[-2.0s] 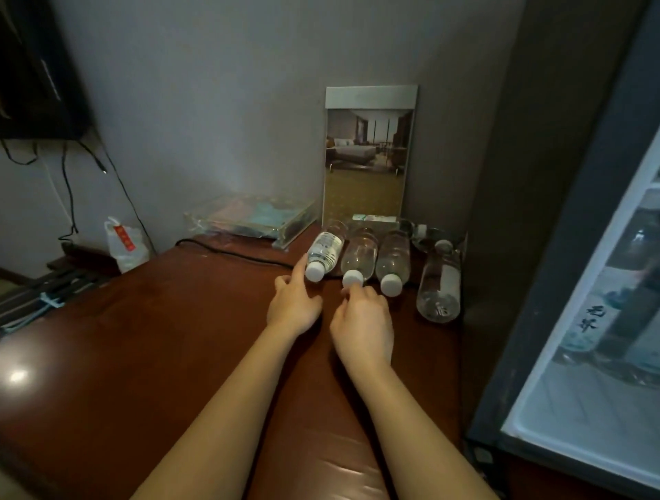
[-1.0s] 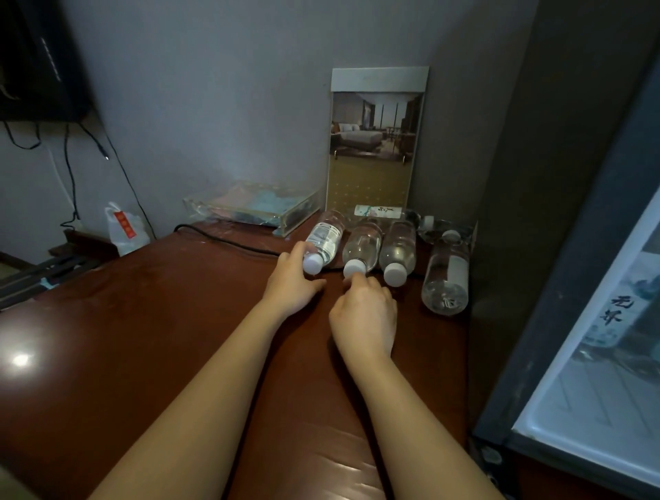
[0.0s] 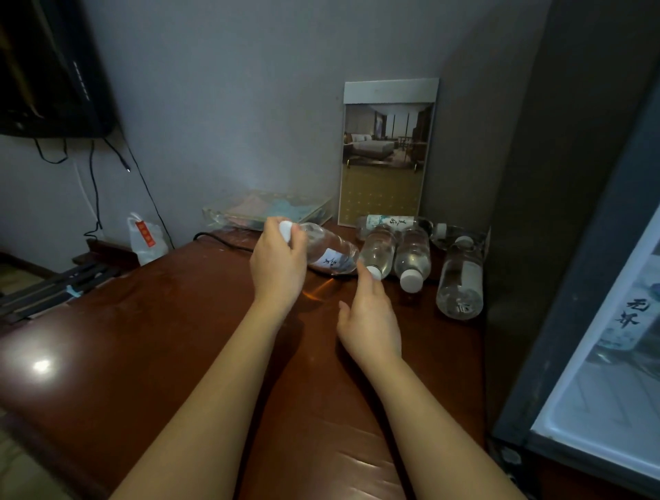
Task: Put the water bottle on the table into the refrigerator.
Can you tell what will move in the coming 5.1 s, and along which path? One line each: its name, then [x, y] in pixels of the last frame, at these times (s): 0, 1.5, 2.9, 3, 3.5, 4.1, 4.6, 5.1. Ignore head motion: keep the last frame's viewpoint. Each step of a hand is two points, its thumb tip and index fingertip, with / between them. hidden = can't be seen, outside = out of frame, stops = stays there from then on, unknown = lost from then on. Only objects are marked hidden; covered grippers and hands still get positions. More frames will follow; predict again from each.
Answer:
clear water bottle with white cap: [323, 250] [461, 429] hidden hidden hidden hidden hidden hidden
left hand: [291, 223]/[287, 223] [503, 417]/[493, 327] unknown
right hand: [341, 297]/[359, 252] outside/[488, 315] unknown

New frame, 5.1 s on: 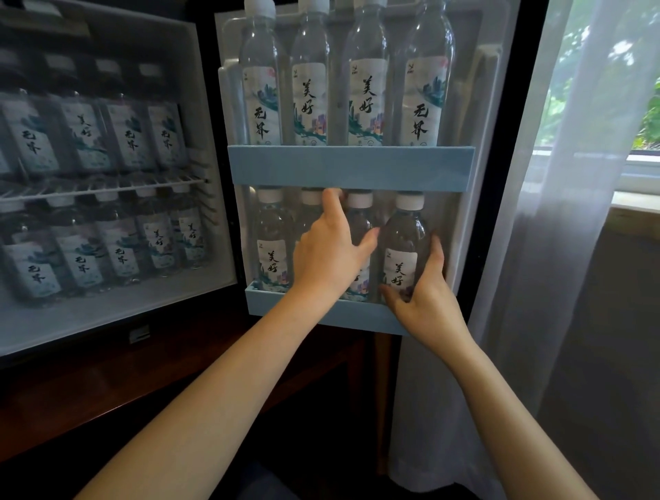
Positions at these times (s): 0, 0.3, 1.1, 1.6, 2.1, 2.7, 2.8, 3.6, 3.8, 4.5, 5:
left hand: [378, 221]/[341, 193] [353, 246]/[333, 209] outside outside outside outside outside outside outside outside outside
right hand: [380, 284]/[433, 229] [385, 271]/[421, 234] outside outside outside outside outside outside outside outside outside

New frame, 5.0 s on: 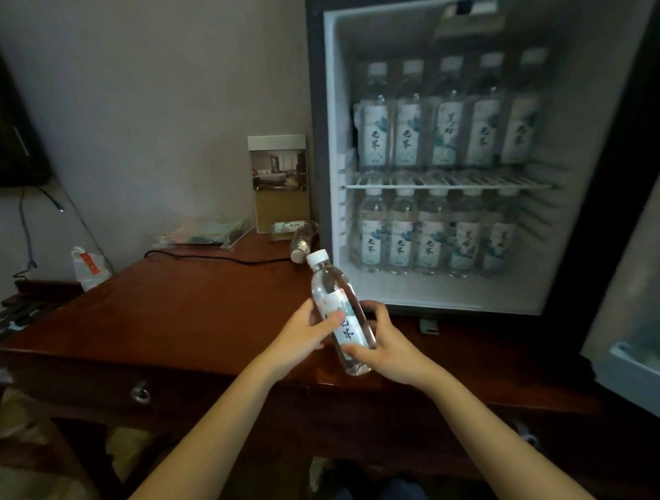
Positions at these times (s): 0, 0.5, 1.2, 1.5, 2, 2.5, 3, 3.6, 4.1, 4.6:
clear water bottle with white cap: [341, 313] [440, 268] [503, 114] [515, 123] [508, 122] [509, 123] [514, 121] stops
left hand: [345, 311]/[342, 298] [455, 284]/[449, 257] [516, 129]/[494, 115] [517, 151]/[494, 119] [510, 160]/[484, 151] [513, 158]/[487, 154] [435, 186]/[443, 182] [288, 269]/[294, 264] [265, 256]/[266, 251] [254, 261]/[257, 256]
right hand: [341, 345]/[356, 301] [432, 306]/[456, 259] [499, 140]/[526, 101] [495, 156]/[528, 116] [494, 172]/[530, 126] [499, 182]/[528, 140] [491, 195]/[511, 155] [329, 276]/[312, 274] [288, 271]/[300, 254] [293, 260]/[294, 249]

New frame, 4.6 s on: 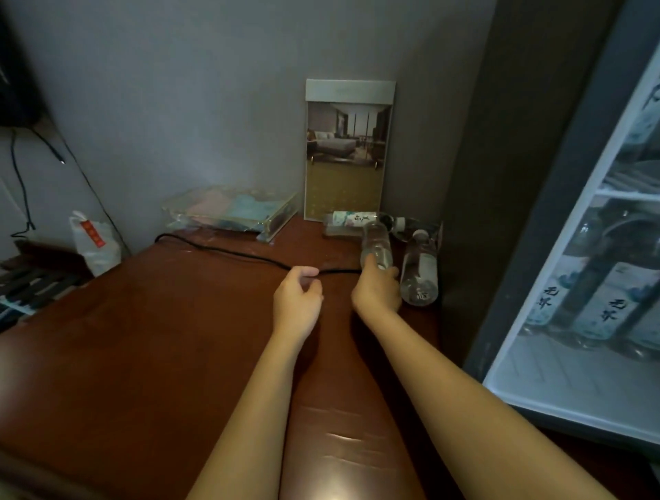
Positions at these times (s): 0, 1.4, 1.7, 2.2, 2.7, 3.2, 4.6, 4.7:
clear water bottle with white cap: [376, 248] [363, 349] [518, 397] outside outside outside outside outside
left hand: [313, 279]/[319, 270] [347, 324]/[378, 326] [465, 355]/[484, 312] unknown
right hand: [369, 280]/[369, 260] [388, 335]/[374, 276] [572, 392]/[528, 276] outside outside outside outside outside

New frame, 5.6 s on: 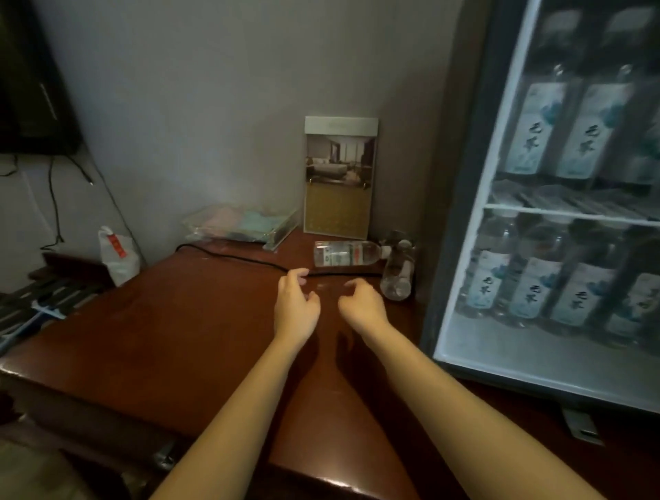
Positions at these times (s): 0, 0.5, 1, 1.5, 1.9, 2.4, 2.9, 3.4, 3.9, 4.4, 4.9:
clear water bottle with white cap: [348, 254] [349, 252] [357, 256] [338, 263] [323, 278] [339, 275] [559, 197] outside outside outside outside
left hand: [311, 290]/[309, 270] [296, 274]/[289, 257] [293, 275]/[288, 262] [286, 272]/[285, 262] [314, 264]/[318, 269] [339, 277]/[346, 244] [583, 211]/[570, 154] outside outside/[623, 100] [651, 186]/[607, 150] [561, 273]/[587, 262]
right hand: [342, 299]/[342, 287] [304, 255]/[327, 232] [320, 239]/[337, 240] [316, 255]/[351, 262] [311, 303]/[328, 277] [327, 318]/[347, 254] [523, 251]/[581, 175] [641, 162]/outside outside outside/[652, 182] [616, 251]/[592, 243]

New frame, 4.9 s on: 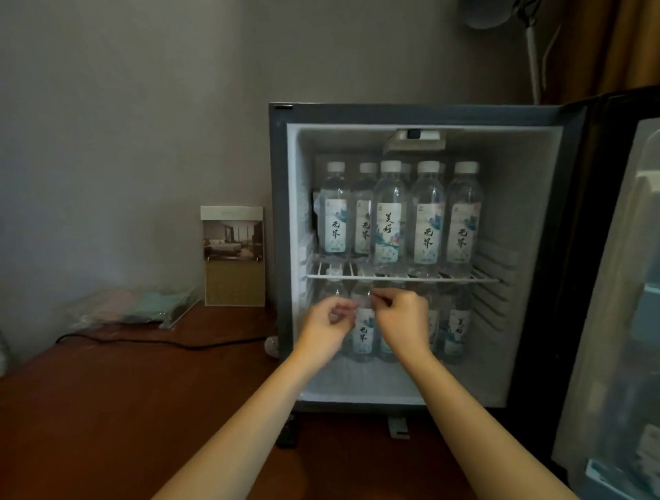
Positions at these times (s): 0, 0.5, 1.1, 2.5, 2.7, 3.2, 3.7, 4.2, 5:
clear water bottle with white cap: [272, 345] [272, 345] [278, 325] [182, 351] [190, 355] [200, 349] [302, 301] [351, 228] [353, 215]
left hand: [352, 317]/[359, 308] [228, 390]/[238, 382] [197, 359]/[203, 349] [176, 342]/[178, 337] [180, 342]/[189, 342] [190, 361]/[203, 330] [294, 317]/[282, 261] [352, 246]/[336, 201] [353, 245]/[334, 218]
right hand: [377, 299]/[367, 295] [253, 393]/[247, 397] [253, 342]/[273, 317] [190, 355]/[194, 362] [191, 365]/[196, 359] [203, 381]/[208, 353] [298, 349]/[303, 302] [344, 264]/[369, 221] [369, 256]/[366, 229]

